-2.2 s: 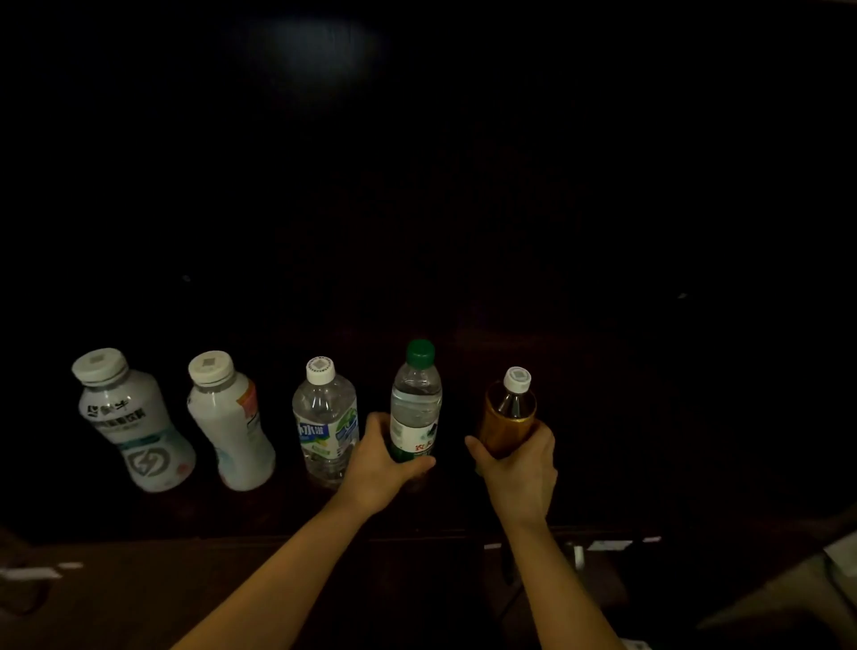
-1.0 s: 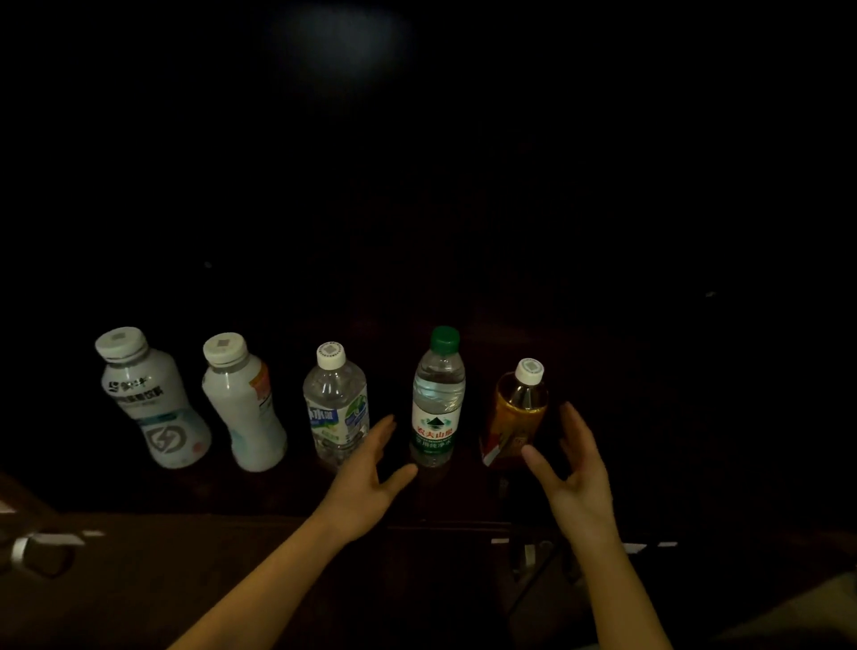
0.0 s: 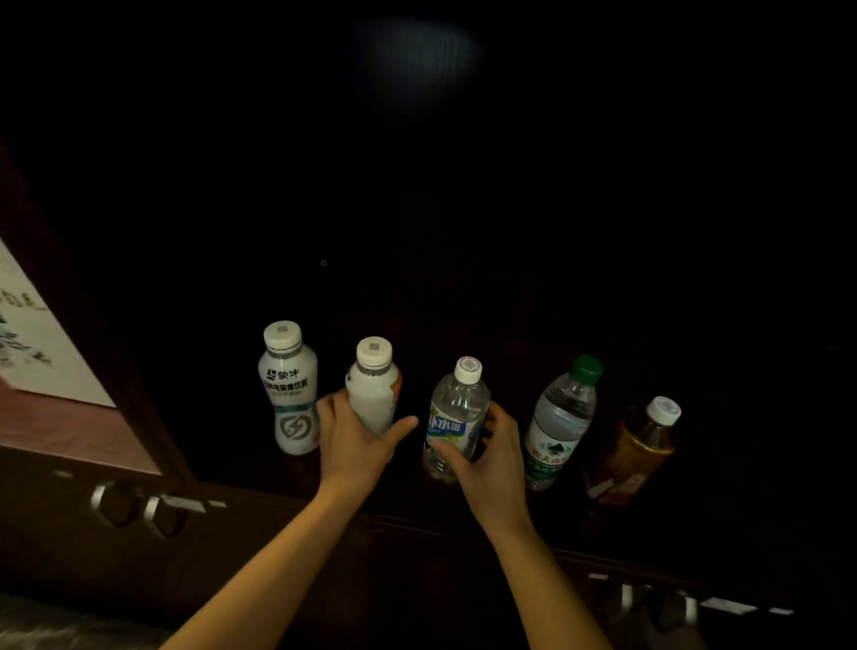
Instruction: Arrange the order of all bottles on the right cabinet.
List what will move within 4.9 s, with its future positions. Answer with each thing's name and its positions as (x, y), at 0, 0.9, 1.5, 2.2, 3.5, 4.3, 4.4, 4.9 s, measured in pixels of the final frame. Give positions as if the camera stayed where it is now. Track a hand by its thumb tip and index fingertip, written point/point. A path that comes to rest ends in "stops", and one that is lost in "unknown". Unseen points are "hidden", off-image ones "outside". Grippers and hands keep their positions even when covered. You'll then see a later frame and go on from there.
white drink bottle with teal band: (289, 389) (289, 389) (289, 389) (289, 389) (295, 388) (318, 387) (331, 387) (343, 388)
white drink bottle with teal band: (372, 395) (376, 396) (381, 396) (393, 398) stops
left hand: (413, 424)/(354, 390) (372, 425)/(368, 389) (385, 426)/(369, 391) (388, 426)/(391, 396) (302, 414)/(284, 374) (316, 412)/(312, 372) (329, 413)/(322, 371) (342, 414)/(335, 372)
right hand: (431, 444)/(479, 397) (450, 437)/(475, 395) (451, 437)/(477, 399) (453, 439)/(475, 400) (372, 443)/(420, 396) (382, 428)/(403, 397) (381, 428)/(404, 397) (392, 465)/(397, 447)

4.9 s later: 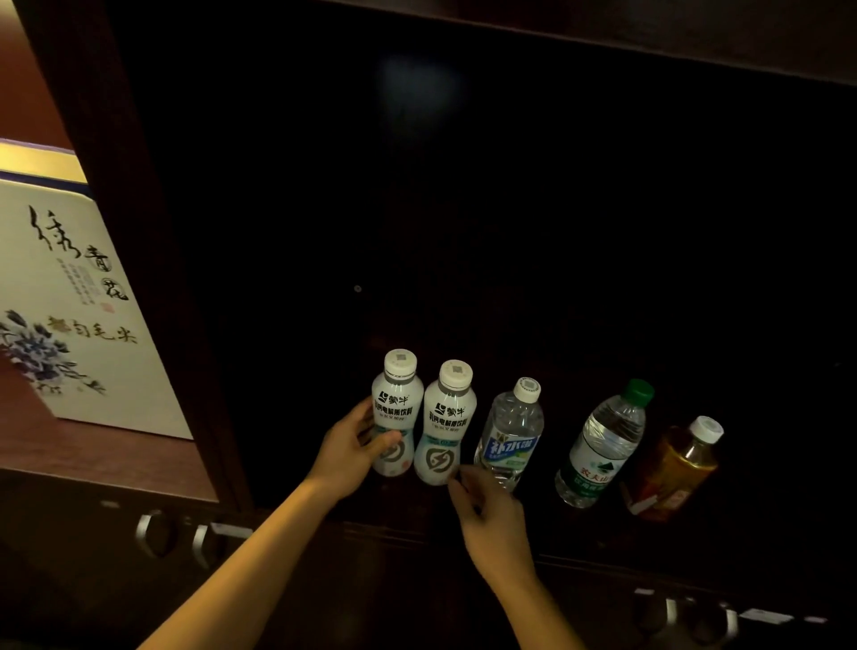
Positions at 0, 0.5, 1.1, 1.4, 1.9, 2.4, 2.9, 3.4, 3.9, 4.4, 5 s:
clear bottle with blue label: (510, 436) (511, 437) (494, 433) stops
green-capped water bottle: (604, 444) (604, 444) (604, 444) (604, 444) (601, 443) (544, 433) stops
amber tea bottle with white cap: (674, 469) (674, 469) (674, 469) (674, 469) (674, 469) (674, 469) (674, 469) (671, 469) (608, 452) (583, 448) (587, 453)
left hand: (396, 438)/(386, 396) (396, 438)/(386, 397) (402, 436)/(390, 396) (407, 432)/(394, 397) (374, 401)/(387, 392) (378, 400)/(390, 392) (379, 400)/(392, 392) (380, 400)/(392, 391) (380, 398)/(395, 394) (379, 397)/(391, 389) (334, 470)/(335, 447)
right hand: (451, 486)/(452, 469) (500, 462)/(524, 426) (488, 458)/(512, 419) (586, 494)/(576, 498) (615, 455)/(616, 427) (557, 445)/(558, 418) (629, 484)/(620, 470) (711, 474)/(692, 460) (640, 456)/(616, 446) (611, 456)/(604, 440) (557, 513)/(557, 486)

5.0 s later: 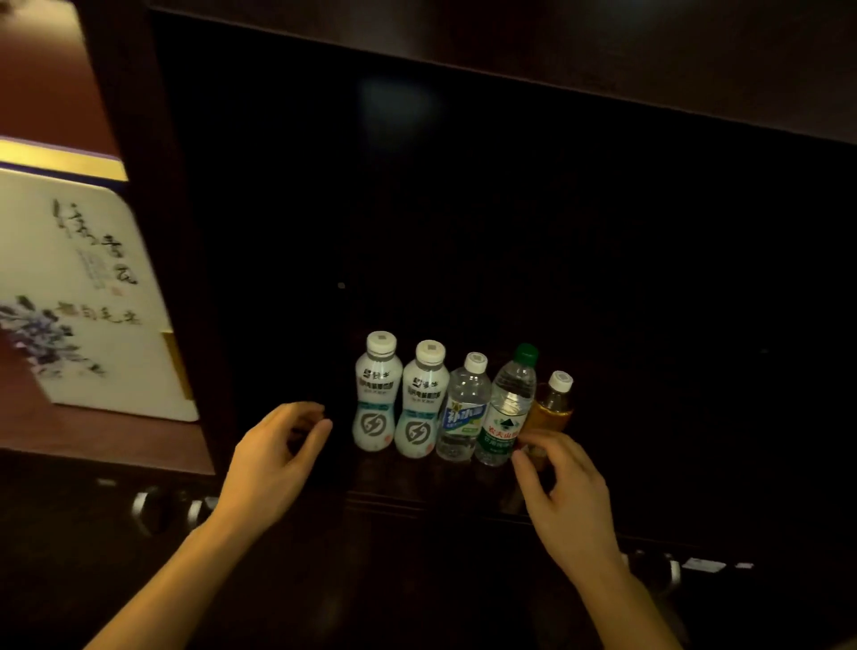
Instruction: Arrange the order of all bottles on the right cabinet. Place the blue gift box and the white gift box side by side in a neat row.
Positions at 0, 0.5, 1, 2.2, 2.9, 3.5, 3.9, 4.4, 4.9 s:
left hand: (328, 427)/(328, 412) (139, 530)/(135, 523) outside outside outside outside outside outside outside
right hand: (517, 460)/(517, 440) (352, 477)/(351, 472) outside outside outside outside outside outside outside

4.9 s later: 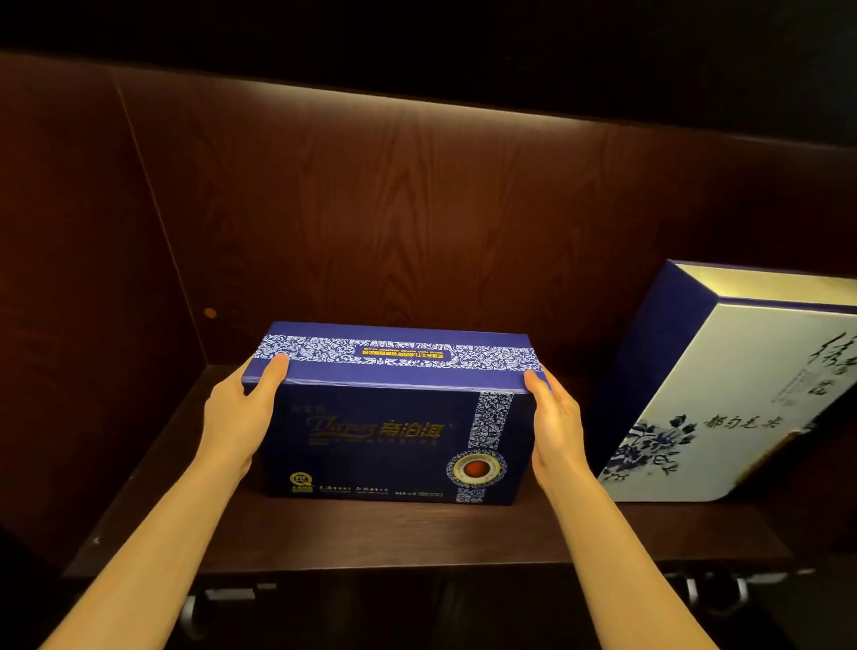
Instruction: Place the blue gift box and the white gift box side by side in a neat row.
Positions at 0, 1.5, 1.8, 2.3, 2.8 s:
blue gift box: (394, 415) (440, 421) (434, 419) (441, 421) (445, 419)
left hand: (279, 355)/(279, 353) (356, 361)/(345, 357) (360, 361)/(339, 358) (368, 365)/(352, 360) (368, 366)/(328, 351)
right hand: (523, 374)/(517, 362) (751, 439)/(746, 428) (817, 424)/(839, 419) (798, 415)/(817, 408) (787, 423)/(840, 410)

